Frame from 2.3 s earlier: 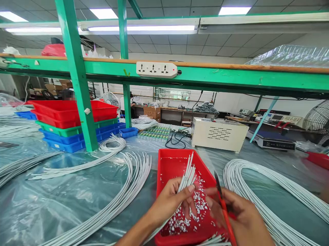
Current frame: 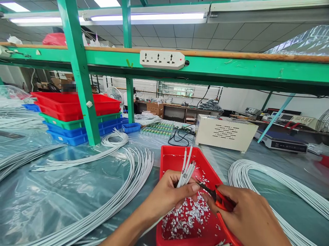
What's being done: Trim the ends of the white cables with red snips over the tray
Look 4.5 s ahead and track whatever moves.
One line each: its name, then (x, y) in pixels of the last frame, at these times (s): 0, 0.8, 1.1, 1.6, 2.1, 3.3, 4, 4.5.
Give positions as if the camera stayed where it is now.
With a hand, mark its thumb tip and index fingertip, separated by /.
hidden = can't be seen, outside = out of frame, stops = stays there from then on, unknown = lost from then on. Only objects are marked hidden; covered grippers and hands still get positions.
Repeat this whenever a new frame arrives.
bundle of white cables: (184, 179) (182, 179) (183, 179) (184, 183) (182, 178) (186, 187) stops
red-handled snips: (217, 200) (216, 198) (216, 198) (214, 203) (227, 197) (222, 194) stops
left hand: (202, 185)/(200, 198) (201, 182)/(197, 197) (200, 184)/(198, 199) (194, 185)/(195, 191) (200, 180)/(197, 184) (199, 187)/(203, 197) (200, 189)/(203, 194) (200, 186)/(204, 190)
right hand: (208, 193)/(229, 214) (206, 192)/(225, 212) (207, 193)/(227, 214) (202, 195)/(225, 218) (201, 190)/(206, 195) (202, 186)/(203, 192) (200, 190)/(204, 190) (199, 190)/(202, 184)

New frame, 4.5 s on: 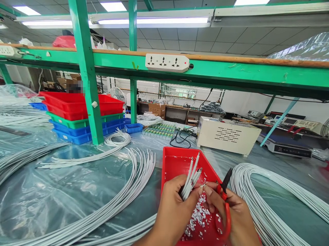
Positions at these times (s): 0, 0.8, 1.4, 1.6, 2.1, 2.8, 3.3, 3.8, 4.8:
bundle of white cables: (189, 187) (191, 189) (188, 183) (188, 183) (185, 180) (188, 182) (186, 183) (188, 185) (185, 180)
left hand: (203, 187)/(208, 192) (206, 190)/(211, 200) (207, 185)/(210, 198) (204, 182)/(207, 198) (201, 180)/(200, 194) (203, 186)/(202, 198) (204, 190)/(206, 197) (203, 185)/(206, 197) (203, 184)/(203, 188)
right hand: (202, 192)/(205, 186) (205, 190)/(208, 194) (205, 191)/(206, 183) (202, 193)/(205, 184) (207, 192)/(225, 207) (210, 196)/(228, 210) (209, 197)/(229, 214) (209, 191)/(227, 211) (202, 192)/(208, 197)

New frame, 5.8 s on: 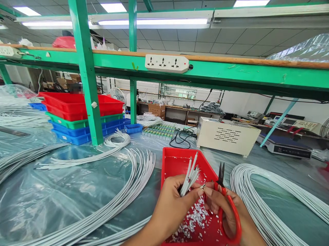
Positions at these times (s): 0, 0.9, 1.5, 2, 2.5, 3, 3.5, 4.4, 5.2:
red-handled snips: (224, 195) (222, 196) (223, 193) (222, 193) (225, 199) (223, 197) (221, 197) (220, 202) (226, 199)
left hand: (207, 190)/(208, 198) (204, 193)/(205, 196) (205, 188)/(206, 201) (205, 189)/(205, 198) (204, 190)/(204, 194) (204, 190)/(204, 193) (208, 189)/(206, 196) (203, 193)/(204, 199) (204, 188)/(203, 192)
right hand: (206, 187)/(208, 195) (205, 189)/(206, 193) (206, 187)/(208, 190) (207, 185)/(209, 188) (202, 195)/(203, 186) (200, 199)/(206, 189) (200, 197)/(206, 194) (202, 198)/(205, 193) (207, 188)/(210, 189)

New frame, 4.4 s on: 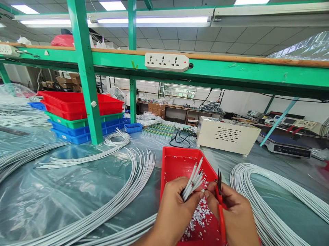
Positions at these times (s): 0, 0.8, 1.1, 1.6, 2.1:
bundle of white cables: (190, 188) (186, 183) (192, 200) (189, 194) (179, 182)
red-handled snips: (220, 201) (227, 198) (233, 195) (234, 204) (224, 198)
left hand: (203, 192)/(204, 198) (205, 187)/(203, 192) (212, 211)/(208, 220) (211, 197)/(208, 197) (199, 192)/(198, 200)
right hand: (203, 197)/(205, 192) (208, 187)/(210, 188) (211, 187)/(216, 192) (212, 191)/(214, 197) (204, 193)/(204, 204)

